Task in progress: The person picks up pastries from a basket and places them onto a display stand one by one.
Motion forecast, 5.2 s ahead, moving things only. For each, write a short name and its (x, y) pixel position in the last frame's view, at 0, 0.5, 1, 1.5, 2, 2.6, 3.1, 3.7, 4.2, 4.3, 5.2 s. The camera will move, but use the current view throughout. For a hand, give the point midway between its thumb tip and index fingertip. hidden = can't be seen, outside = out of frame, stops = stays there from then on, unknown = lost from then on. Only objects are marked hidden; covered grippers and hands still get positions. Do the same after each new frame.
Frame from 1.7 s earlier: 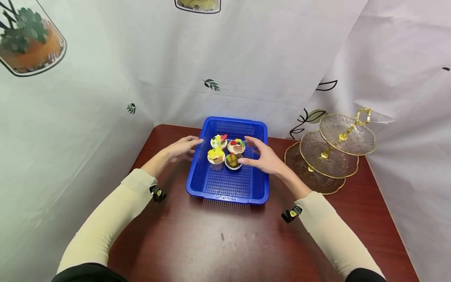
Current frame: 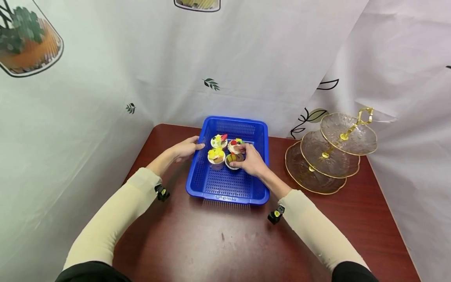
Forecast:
chocolate cupcake with yellow fruit: (233, 161) (234, 160) (234, 161) (234, 162) (233, 162) (233, 163) (234, 162) (238, 150) (245, 150) (247, 151) (266, 149)
right hand: (231, 157) (232, 159) (231, 161) (230, 164) (230, 164) (230, 161) (230, 163) (235, 154) (244, 151) (246, 151) (267, 151)

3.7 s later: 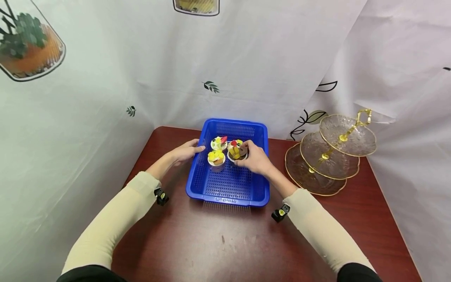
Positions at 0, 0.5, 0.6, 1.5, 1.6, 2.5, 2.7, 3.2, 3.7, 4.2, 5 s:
chocolate cupcake with yellow fruit: (237, 152) (245, 151) (247, 152) (266, 150) (270, 151) (302, 148) (314, 145) (347, 138) (365, 139) (368, 138) (369, 139)
right hand: (235, 155) (243, 153) (245, 153) (266, 153) (270, 153) (306, 152) (319, 148) (355, 141) (372, 142) (375, 139) (375, 139)

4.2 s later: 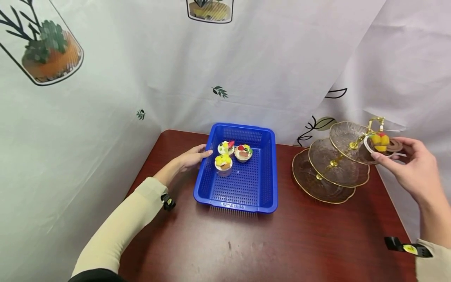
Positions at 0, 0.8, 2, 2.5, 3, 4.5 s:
right hand: (387, 147) (387, 146) (375, 117) (312, 128) (268, 133) (239, 145)

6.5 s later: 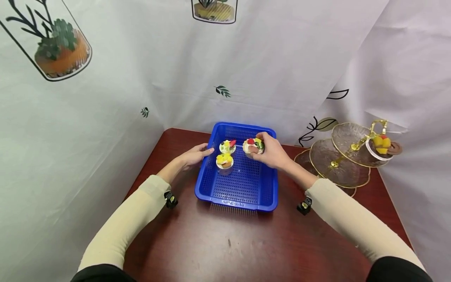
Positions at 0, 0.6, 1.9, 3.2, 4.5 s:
pink cream tart with strawberry: (253, 146) (275, 149) (353, 141) (353, 137) (349, 139)
right hand: (251, 146) (277, 148) (359, 141) (361, 136) (355, 136)

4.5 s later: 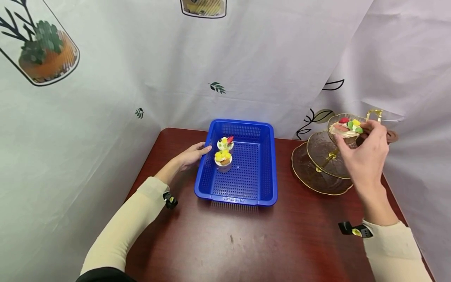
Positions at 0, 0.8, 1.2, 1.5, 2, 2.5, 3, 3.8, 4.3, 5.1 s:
right hand: (353, 127) (358, 125) (337, 120) (294, 132) (247, 138) (229, 150) (222, 157) (223, 165) (220, 168) (220, 170)

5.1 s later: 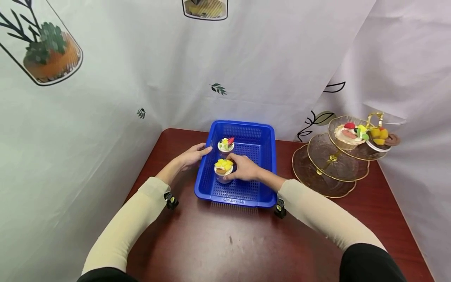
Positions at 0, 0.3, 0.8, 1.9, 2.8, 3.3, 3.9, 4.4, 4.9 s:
cupcake with yellow topping: (223, 169) (232, 165) (263, 156) (338, 169) (350, 168) (353, 164) stops
right hand: (221, 171) (230, 167) (261, 159) (342, 172) (353, 170) (358, 167) stops

